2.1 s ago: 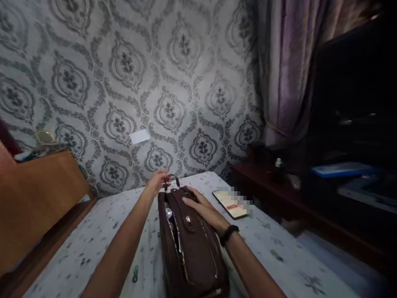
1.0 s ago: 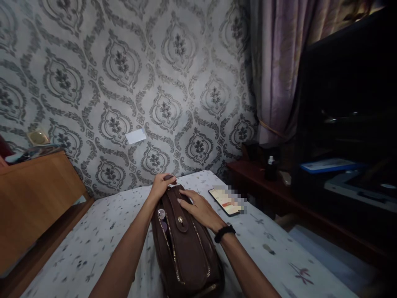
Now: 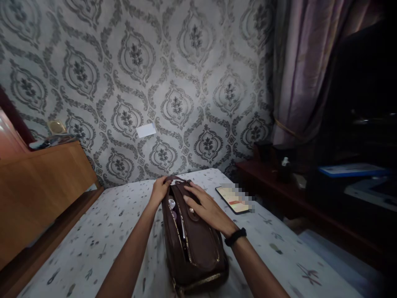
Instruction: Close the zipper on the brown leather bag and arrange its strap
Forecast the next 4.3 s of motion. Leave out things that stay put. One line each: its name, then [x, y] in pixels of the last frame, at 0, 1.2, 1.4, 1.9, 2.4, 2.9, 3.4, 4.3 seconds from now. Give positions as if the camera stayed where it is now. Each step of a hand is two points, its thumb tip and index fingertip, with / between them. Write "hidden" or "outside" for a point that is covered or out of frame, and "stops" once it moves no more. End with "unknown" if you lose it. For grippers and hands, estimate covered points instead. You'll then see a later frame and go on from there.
left hand: [173, 179]/[171, 175] [172, 175]/[169, 172] [171, 175]/[168, 172] [174, 176]/[171, 173] [187, 176]/[185, 174] [187, 175]/[185, 175] [186, 179]/[183, 179] [172, 180]/[170, 177]
right hand: [184, 196]/[183, 186] [170, 222]/[168, 205] [170, 222]/[168, 205] [170, 222]/[168, 203] [170, 222]/[169, 203] [169, 222]/[170, 202] stops

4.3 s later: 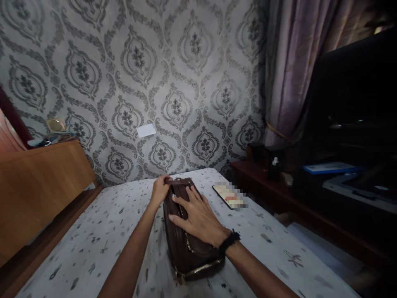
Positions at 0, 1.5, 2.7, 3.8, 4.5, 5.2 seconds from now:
left hand: [173, 178]/[170, 176] [172, 186]/[174, 185] [189, 180]/[189, 185] [172, 187]/[175, 182] [170, 185]/[171, 189] [181, 188]/[183, 181]
right hand: [171, 217]/[173, 199] [181, 208]/[184, 189] [194, 209]/[187, 199] [180, 227]/[174, 211] [178, 226]/[174, 212] [195, 225]/[192, 206]

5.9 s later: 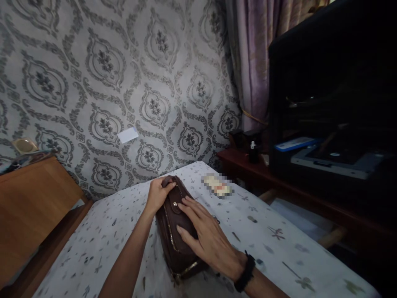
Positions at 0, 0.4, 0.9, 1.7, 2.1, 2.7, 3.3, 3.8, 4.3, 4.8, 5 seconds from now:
left hand: [175, 183]/[173, 187] [169, 185]/[168, 182] [158, 192]/[159, 189] [159, 187]/[159, 186] [159, 190]/[160, 192] [161, 197]/[162, 199] [178, 186]/[178, 186] [178, 186]/[176, 190] [172, 188]/[173, 186] [162, 195]/[162, 197] [162, 195]/[159, 199]
right hand: [182, 225]/[177, 206] [182, 226]/[177, 205] [185, 235]/[168, 212] [178, 230]/[170, 214] [180, 231]/[170, 214] [179, 231]/[169, 214] [187, 231]/[179, 212] [187, 231]/[180, 212] [189, 230]/[180, 212] [177, 233]/[168, 218] [181, 231]/[170, 220]

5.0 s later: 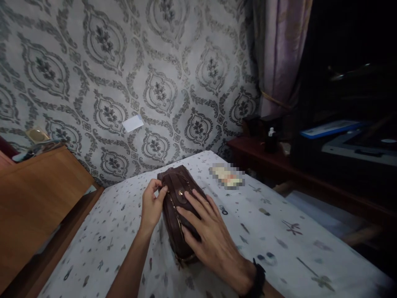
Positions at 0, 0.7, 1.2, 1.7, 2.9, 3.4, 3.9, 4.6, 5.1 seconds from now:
brown leather bag: [183, 212] [183, 214] [188, 213] [190, 213] [192, 212] [191, 210] [190, 209] [187, 209] [187, 210]
left hand: [167, 185]/[164, 189] [167, 190]/[164, 193] [175, 206]/[176, 205] [183, 200]/[184, 186] [187, 178]/[188, 180] [190, 181]/[189, 186] [189, 188]/[191, 185] [166, 192]/[171, 196] [166, 195]/[171, 201]
right hand: [186, 222]/[175, 210] [189, 223]/[177, 208] [202, 194]/[192, 186] [198, 185]/[192, 177] [203, 202]/[193, 176] [193, 212]/[191, 178] [192, 212]/[189, 179] [189, 218]/[184, 185] [189, 218]/[184, 186]

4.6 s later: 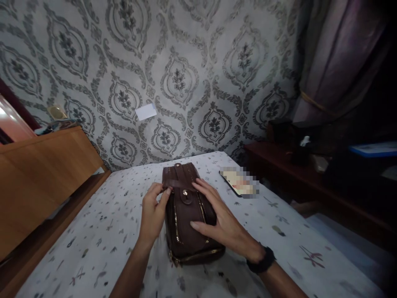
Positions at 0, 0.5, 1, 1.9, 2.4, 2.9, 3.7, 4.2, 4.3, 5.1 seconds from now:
left hand: [169, 187]/[174, 193] [169, 191]/[174, 198] [176, 205]/[175, 200] [196, 185]/[195, 192] [196, 187]/[198, 194] [203, 190]/[199, 198] [194, 208]/[204, 195] [192, 208]/[202, 201] [197, 227]/[206, 206] [189, 220]/[196, 196]
right hand: [190, 220]/[190, 184] [190, 219]/[189, 184] [193, 216]/[191, 183] [205, 222]/[201, 188] [211, 221]/[203, 188] [205, 219]/[203, 187] [206, 217]/[203, 186] [208, 224]/[203, 187] [208, 228]/[204, 186] [207, 224]/[202, 187]

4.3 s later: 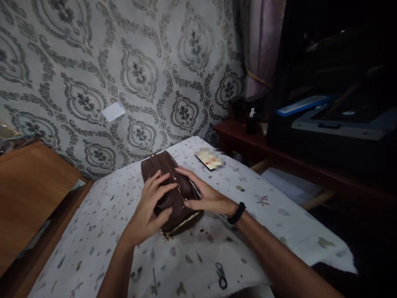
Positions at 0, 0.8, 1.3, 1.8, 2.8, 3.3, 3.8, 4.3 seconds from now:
left hand: [171, 204]/[176, 185] [166, 201]/[168, 179] [168, 195]/[171, 179] [166, 196]/[172, 181] [151, 195]/[153, 183] [149, 193]/[155, 188] [147, 198]/[155, 190] [159, 201]/[157, 198]
right hand: [181, 202]/[175, 169] [180, 199]/[173, 170] [179, 208]/[173, 170] [176, 193]/[173, 171] stops

